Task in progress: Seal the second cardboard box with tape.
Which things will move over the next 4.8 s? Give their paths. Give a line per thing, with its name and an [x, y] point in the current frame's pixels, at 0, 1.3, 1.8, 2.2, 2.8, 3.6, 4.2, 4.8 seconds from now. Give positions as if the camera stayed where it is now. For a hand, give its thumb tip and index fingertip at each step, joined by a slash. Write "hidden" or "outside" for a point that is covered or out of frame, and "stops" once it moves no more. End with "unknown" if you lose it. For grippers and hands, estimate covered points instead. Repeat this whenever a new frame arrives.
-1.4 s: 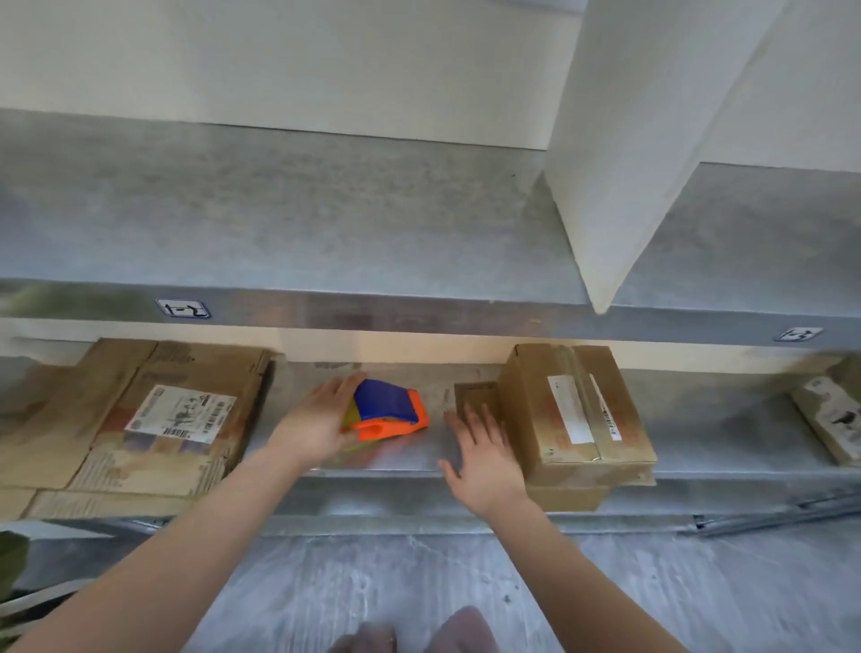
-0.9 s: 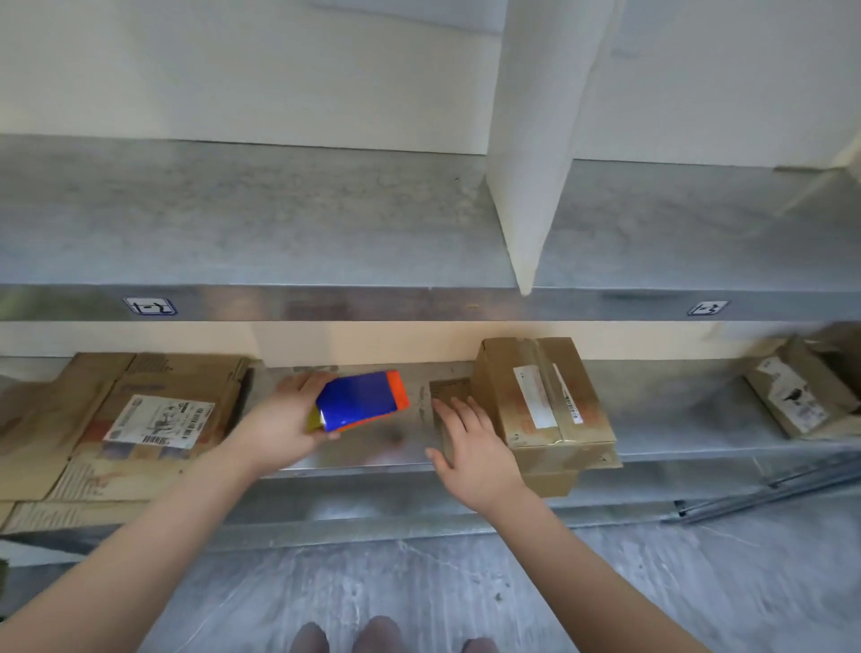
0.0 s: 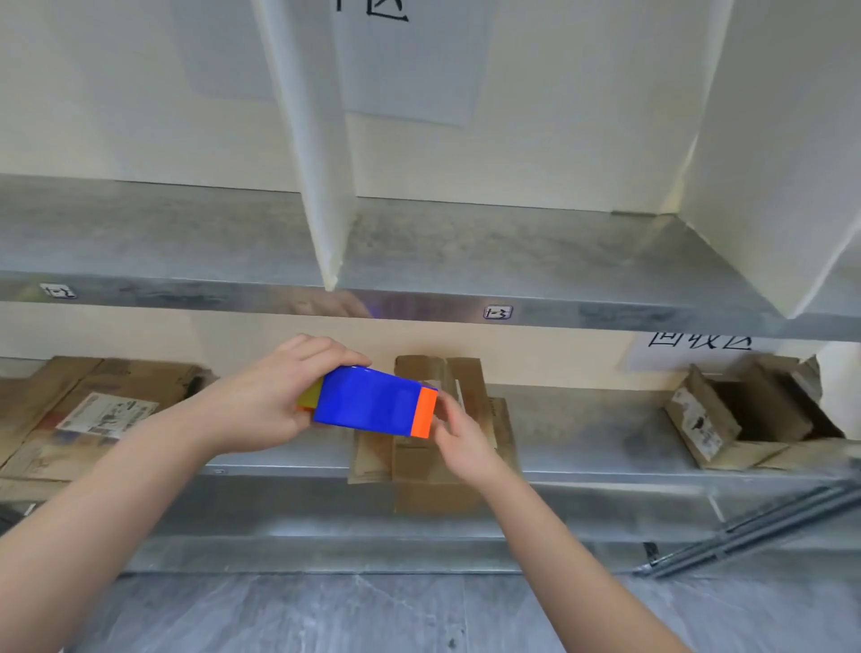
blue and orange tape dispenser: [369, 401] [338, 385] [322, 401] [331, 408] [314, 388] [292, 397] [326, 414] [329, 420]
small plain cardboard box with white label: [437, 444] [437, 444] [437, 444] [437, 444] [430, 421] stops
left hand: [331, 409]/[368, 360] [311, 402]/[338, 351] [307, 412]/[320, 360] [323, 423]/[327, 364] [292, 399]/[321, 351] [270, 404]/[305, 357] [320, 420]/[334, 384] [313, 427]/[323, 391]
right hand: [426, 413]/[416, 389] [512, 400]/[511, 412] [515, 415]/[512, 425] [481, 423]/[486, 420] [435, 434]/[460, 386] [430, 433]/[450, 381] stops

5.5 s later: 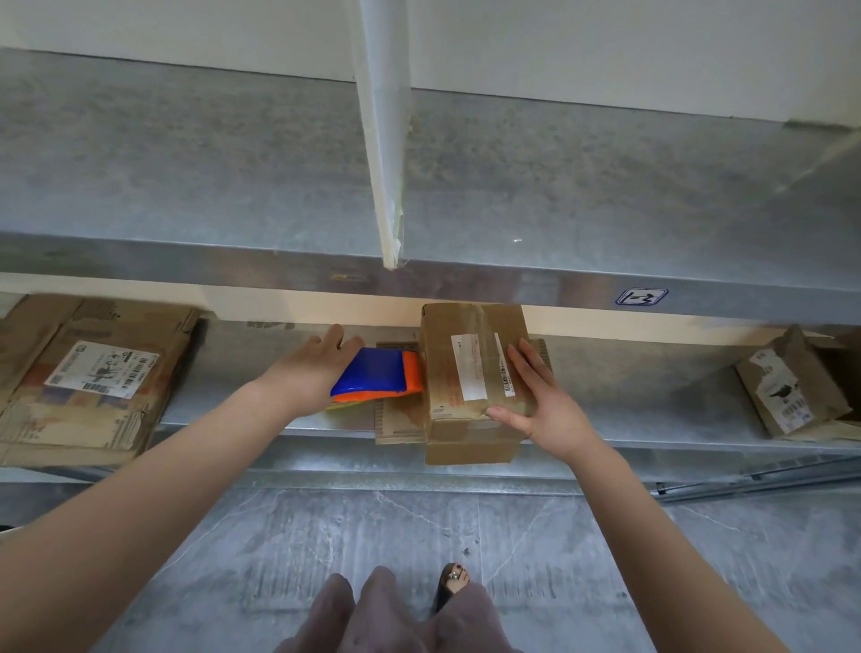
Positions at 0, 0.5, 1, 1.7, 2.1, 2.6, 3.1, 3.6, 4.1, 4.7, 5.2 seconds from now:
blue and orange tape dispenser: [371, 376] [364, 389] [355, 386] [300, 379] [285, 368] stops
small plain cardboard box with white label: [472, 380] [473, 380] [472, 378] [466, 381] [466, 379] [481, 378] [488, 379] [494, 391] [487, 387] [502, 386] [512, 431]
left hand: [341, 383]/[355, 347] [363, 415]/[377, 351] [355, 399]/[369, 353] [272, 414]/[319, 339] [379, 389]/[394, 328] [456, 382]/[433, 340] [482, 394]/[438, 342] [483, 393]/[442, 330] [477, 375]/[476, 344] [483, 385]/[446, 341] [461, 375]/[441, 348]
right hand: [484, 410]/[504, 342] [487, 407]/[507, 341] [486, 405]/[507, 339] [484, 404]/[506, 340] [486, 404]/[508, 340] [501, 386]/[518, 341] [503, 390]/[515, 344] [523, 391]/[547, 362] [512, 385]/[502, 352] [533, 393]/[560, 344] [576, 409]/[589, 357]

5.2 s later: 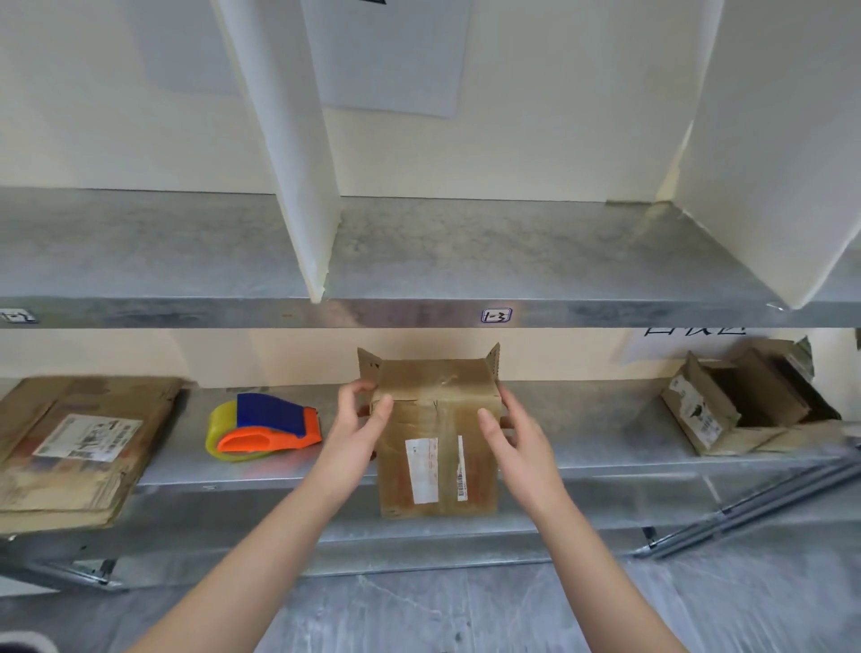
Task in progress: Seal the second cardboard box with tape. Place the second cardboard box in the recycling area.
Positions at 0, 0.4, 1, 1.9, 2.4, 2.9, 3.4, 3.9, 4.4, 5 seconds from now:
small plain cardboard box with white label: [435, 438] [447, 424] [426, 427] [431, 431] [462, 427] [621, 416] [663, 413] [653, 409] stops
left hand: [390, 394]/[378, 378] [404, 463]/[393, 405] [423, 450]/[368, 397] [403, 509]/[381, 470] [378, 490]/[369, 429] [525, 475]/[514, 418] [680, 484]/[647, 453] [657, 472]/[620, 440] [596, 549]/[548, 484] [112, 543]/[115, 476]
right hand: [478, 411]/[497, 377] [502, 455]/[506, 412] [457, 470]/[483, 416] [440, 504]/[468, 479] [478, 490]/[501, 478] [661, 484]/[677, 465] [718, 476]/[732, 445] [708, 485]/[738, 454] [629, 539]/[621, 480] [193, 533]/[219, 461]

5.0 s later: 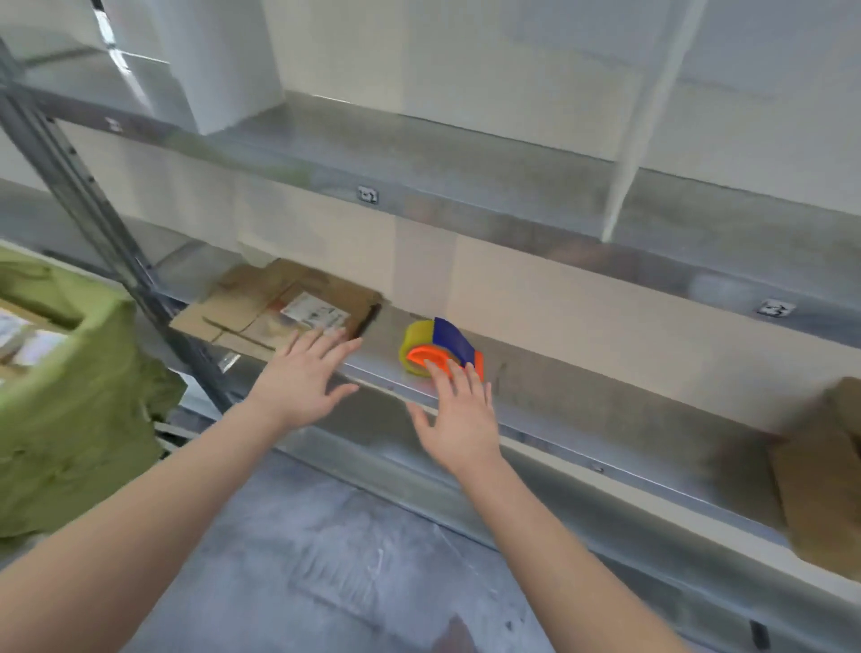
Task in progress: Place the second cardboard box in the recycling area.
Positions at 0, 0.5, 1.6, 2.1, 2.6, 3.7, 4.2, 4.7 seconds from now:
printed cardboard box with shipping label: [296, 307] [296, 307] [293, 299] [401, 335] [558, 400] [573, 401] [592, 377] [620, 385]
left hand: [357, 383]/[356, 339] [221, 311]/[223, 287] [230, 285]/[249, 254] [327, 335]/[343, 287] [486, 392]/[500, 337] [514, 389]/[525, 339] [548, 358]/[522, 324] [576, 352]/[559, 322]
right hand: [410, 399]/[429, 357] [308, 337]/[328, 310] [329, 314]/[361, 284] [456, 375]/[483, 331] [624, 458]/[655, 411] [642, 432]/[660, 412] [663, 411]/[691, 394] [664, 413]/[703, 383]

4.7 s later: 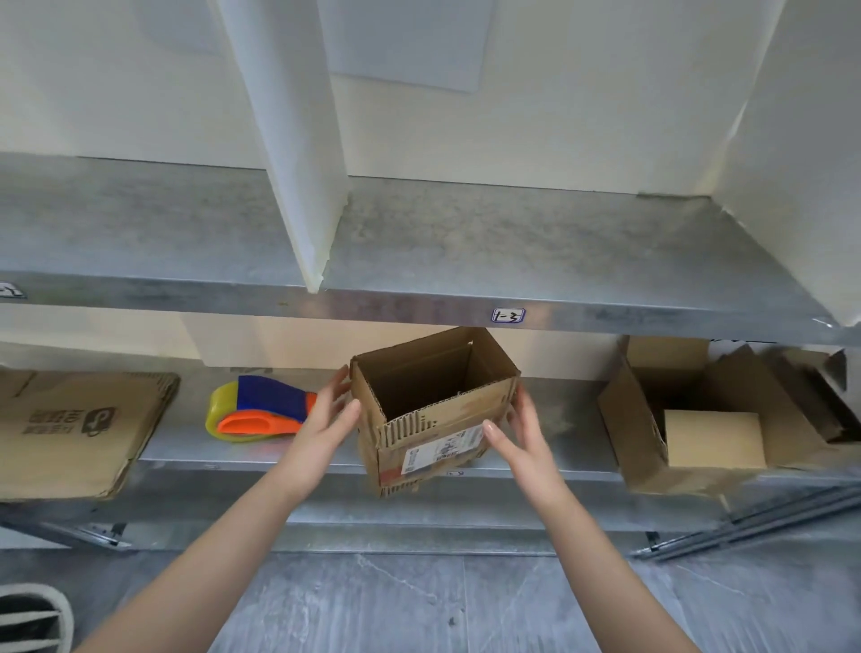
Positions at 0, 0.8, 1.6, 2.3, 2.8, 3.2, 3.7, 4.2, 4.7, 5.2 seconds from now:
blue and orange tape dispenser: [260, 408] [260, 408] [260, 408] [260, 408] [260, 408] [260, 408] [272, 404] [273, 417] [265, 411] [219, 412]
printed cardboard box with shipping label: [433, 408] [427, 410] [432, 420] [448, 419] [450, 427] stops
left hand: [366, 397]/[354, 361] [390, 418]/[380, 374] [406, 425]/[361, 346] [415, 415]/[406, 374] [372, 425]/[372, 382] [231, 442]/[240, 399] [250, 420]/[266, 373] [247, 440]/[266, 393] [230, 428]/[255, 387] [182, 425]/[206, 382]
right hand: [478, 424]/[509, 380] [471, 427]/[483, 392] [482, 420]/[504, 376] [482, 411]/[495, 383] [442, 413]/[440, 382] [287, 450]/[293, 406] [320, 439]/[338, 401] [325, 442]/[350, 413] [326, 450]/[351, 416] [287, 446]/[297, 418]

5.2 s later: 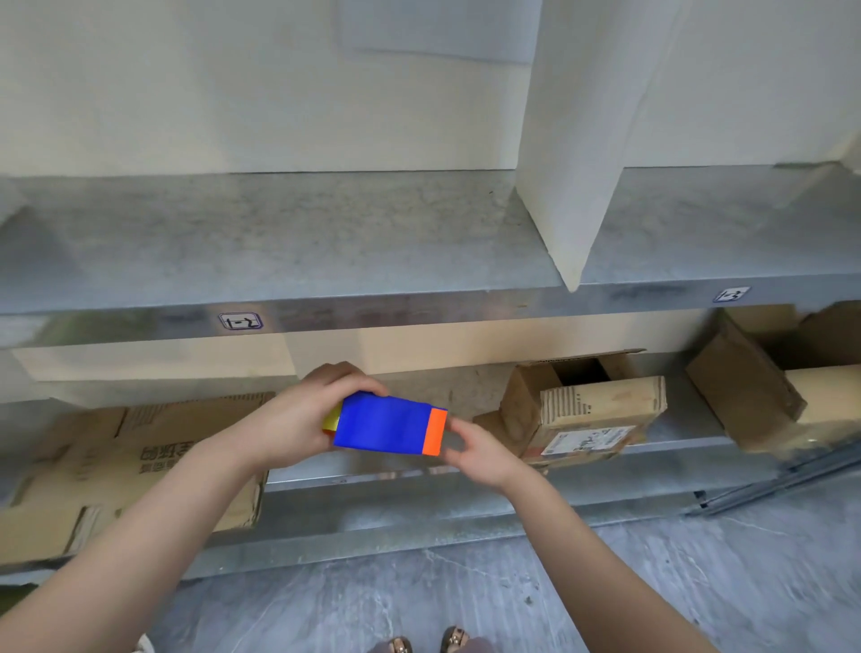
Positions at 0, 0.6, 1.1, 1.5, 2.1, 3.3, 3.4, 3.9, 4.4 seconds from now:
blue and orange tape dispenser: [385, 424] [413, 436] [537, 431] [601, 417] [544, 385] [599, 387] [592, 381] [579, 369] [583, 362]
left hand: [359, 442]/[385, 396] [385, 463]/[413, 405] [502, 460]/[533, 396] [559, 451]/[598, 382] [517, 421]/[537, 344] [592, 423]/[581, 347] [580, 419]/[577, 343] [574, 407]/[555, 327] [572, 403]/[568, 324]
right hand: [432, 450]/[427, 422] [453, 438]/[445, 425] [555, 434]/[536, 408] [611, 406]/[605, 396] [667, 385]/[660, 374] [661, 380]/[664, 379] [661, 375]/[666, 377] [663, 357]/[670, 366] [685, 347]/[701, 357]

